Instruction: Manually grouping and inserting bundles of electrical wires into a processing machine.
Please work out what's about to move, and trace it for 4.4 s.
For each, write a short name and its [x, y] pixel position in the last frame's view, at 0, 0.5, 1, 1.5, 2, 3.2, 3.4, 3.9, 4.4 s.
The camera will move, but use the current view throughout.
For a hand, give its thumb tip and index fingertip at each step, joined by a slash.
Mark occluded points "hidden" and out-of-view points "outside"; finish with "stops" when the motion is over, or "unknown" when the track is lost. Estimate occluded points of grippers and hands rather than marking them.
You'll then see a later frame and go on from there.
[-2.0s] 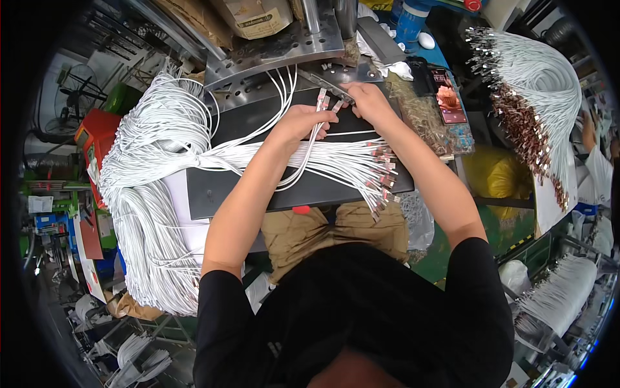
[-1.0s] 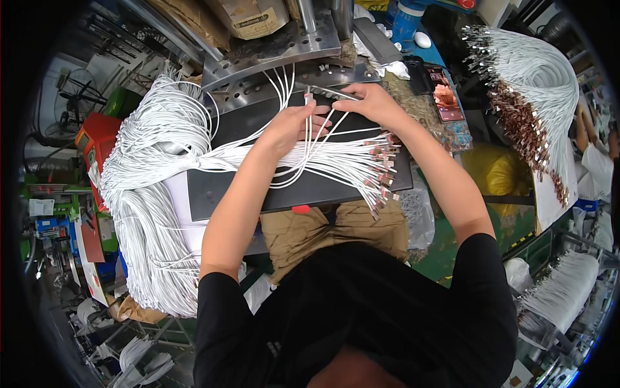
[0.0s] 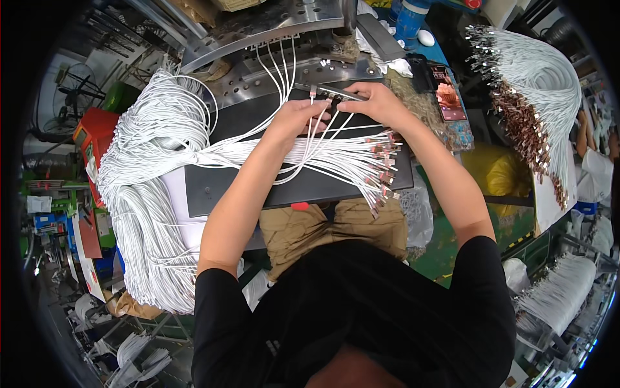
metal connector fixture bar: [332, 91] [331, 96] [315, 102] [315, 102] [315, 102] hidden hidden hidden hidden
bunch of four white cables: [316, 131] [318, 133] [313, 139] [313, 139] [316, 137] [277, 88] [279, 85] [273, 83] [273, 83]
bunch of four white cables: [281, 73] [281, 73] [269, 84] [143, 94] hidden hidden hidden hidden hidden
left hand: [323, 104]/[328, 112] [316, 104]/[320, 118] [273, 74]/[288, 83] [141, 92]/[150, 84] [329, 157]/[329, 149] [268, 62]/[263, 48] [274, 56]/[268, 41] [270, 99]/[271, 90] [244, 216]/[253, 217]
right hand: [339, 108]/[342, 99] [342, 112]/[343, 104] [293, 40]/[302, 33] [307, 20]/[311, 17] [358, 97]/[355, 88] [276, 57]/[274, 36] [274, 55]/[276, 35] [312, 94]/[307, 68] [389, 221]/[390, 206]

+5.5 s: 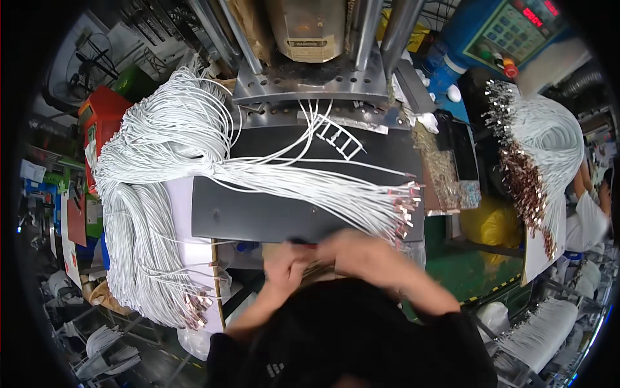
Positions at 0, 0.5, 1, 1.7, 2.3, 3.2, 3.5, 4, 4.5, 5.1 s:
metal connector fixture bar: [355, 123] [355, 123] [355, 123] [355, 123] [384, 133] [347, 130] [348, 128] [346, 126] [351, 129] [349, 132]
bunch of four white cables: hidden hidden [352, 148] [331, 148] [350, 184] [328, 165] [335, 167] stops
white ladder-shaped plastic runner: [338, 138] [438, 236] hidden hidden hidden hidden hidden hidden hidden hidden
left hand: [311, 258]/[307, 252] [296, 182]/[294, 157] [304, 171]/[298, 157] [283, 151]/[277, 153] [350, 196]/[351, 205] [342, 146]/[345, 147] [353, 157]/[351, 159] [354, 157]/[354, 160] [355, 153]/[357, 163] [361, 159]/[359, 164]
right hand: [338, 262]/[325, 252] [451, 230]/[440, 238] [443, 235]/[448, 228] [369, 162]/[362, 148] [386, 141]/[378, 134] [360, 143]/[355, 129] [365, 136]/[354, 130] [364, 138]/[357, 132] [365, 144]/[358, 130] [371, 137]/[360, 135]

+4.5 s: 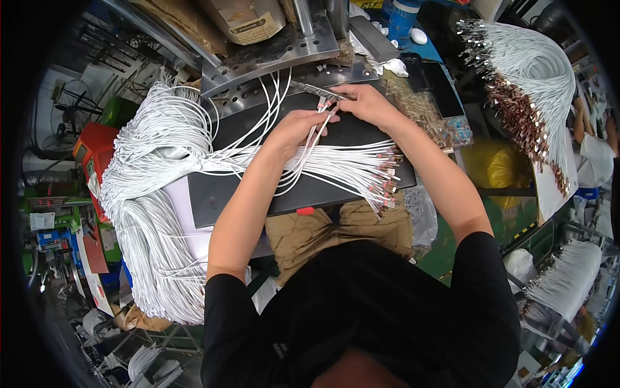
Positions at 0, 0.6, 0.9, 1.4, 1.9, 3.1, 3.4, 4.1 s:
metal connector fixture bar: [323, 92] [322, 96] [318, 94] [325, 92] [326, 88] [328, 100] [332, 92] [328, 108]
bunch of four white cables: [314, 132] [316, 131] [316, 131] [317, 131] [316, 132] [316, 138] [313, 133] [321, 146]
left hand: [328, 113]/[335, 122] [335, 117]/[337, 123] [339, 115]/[340, 120] [329, 110]/[334, 116] [330, 114]/[331, 119] [323, 114]/[323, 119] [306, 111]/[308, 119] [283, 91]/[280, 98]
right hand: [338, 102]/[329, 91] [342, 94]/[333, 96] [342, 92]/[332, 95] [338, 104]/[331, 94] [343, 101]/[334, 93] [339, 119]/[336, 104] [338, 107]/[339, 94] [340, 90]/[342, 78]

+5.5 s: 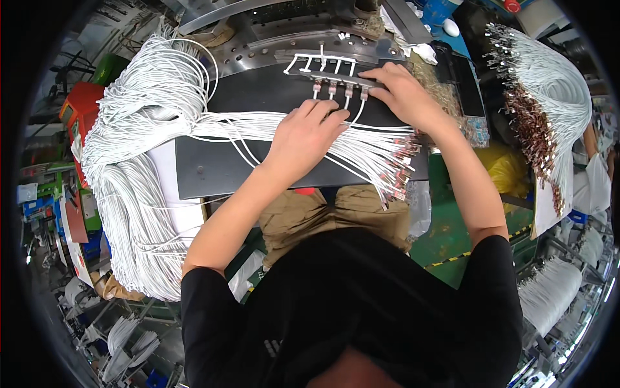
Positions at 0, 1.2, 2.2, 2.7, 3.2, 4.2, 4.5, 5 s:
bunch of four white cables: [335, 114] [299, 54] [290, 54] stops
bunch of four white cables: hidden hidden hidden hidden hidden [348, 118] [345, 97] [341, 104]
white ladder-shaped plastic runner: [321, 65] [321, 65] [321, 65] [321, 65] [321, 65] [432, 202] hidden hidden
left hand: [340, 124]/[342, 115] [286, 25]/[281, 6] [241, 197]/[255, 200] [252, 185]/[267, 190] [281, 188]/[299, 193] [287, 112]/[283, 97] [310, 102]/[303, 99] [322, 110]/[311, 98]
right hand: [373, 88]/[369, 77] [287, 21]/[301, 3] [398, 201]/[397, 191] [416, 190]/[416, 172] [363, 216]/[357, 205] [428, 214]/[428, 217] [441, 167]/[444, 162] [358, 104]/[352, 94]

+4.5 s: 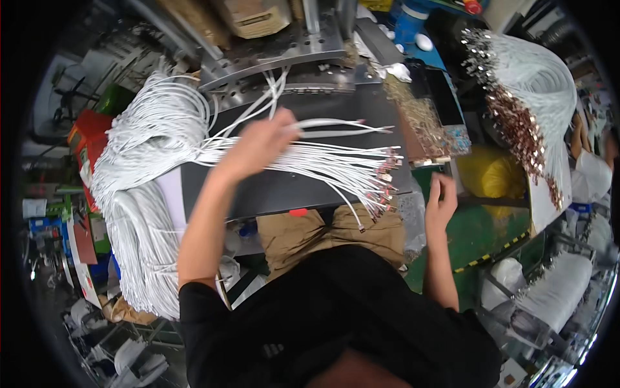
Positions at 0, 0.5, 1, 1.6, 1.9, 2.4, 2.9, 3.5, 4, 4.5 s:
metal connector fixture bar: [310, 89] [310, 89] [310, 89] [310, 89] [321, 96] [328, 98] [328, 100] [335, 102] [336, 102] [332, 109]
bunch of four white cables: [329, 127] [338, 125] [360, 103] [317, 146] [313, 130] [319, 141] [319, 144] [320, 144] [319, 140] [322, 150]
left hand: [298, 134]/[292, 131] [312, 140]/[302, 129] [325, 118]/[313, 122] [337, 130]/[345, 134] [322, 105]/[327, 109] [340, 126]/[337, 126] [336, 126]/[334, 130] [327, 125]/[323, 132] [313, 117]/[315, 127] [316, 121]/[320, 134]
right hand: [428, 183]/[431, 177] [342, 132]/[337, 123] [373, 121]/[363, 109] [340, 102]/[333, 93] [342, 106]/[335, 85] [351, 101]/[339, 103] [347, 111]/[342, 104] [344, 118]/[345, 109] stops

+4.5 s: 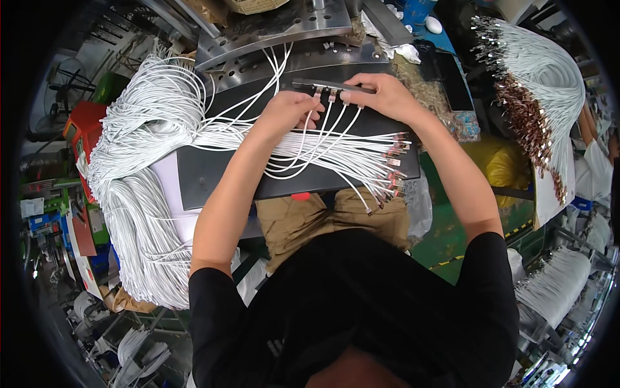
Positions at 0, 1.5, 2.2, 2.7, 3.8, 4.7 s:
metal connector fixture bar: [334, 86] [352, 89] [316, 71] hidden hidden hidden
bunch of four white cables: [278, 68] [114, 79] hidden hidden hidden hidden
bunch of four white cables: [324, 128] [346, 131] [318, 109] [295, 56] [283, 63] [283, 63]
white ladder-shaped plastic runner: hidden [292, 34] [308, 53] stops
left hand: [318, 97]/[322, 111] [142, 75]/[151, 82] [331, 131]/[324, 128] [301, 43]/[296, 46] [272, 144]/[281, 144] [238, 207]/[243, 206]
right hand: [349, 98]/[350, 90] [314, 8]/outside [346, 65]/[344, 56] outside [393, 81]/[397, 57] [401, 201]/[401, 188]

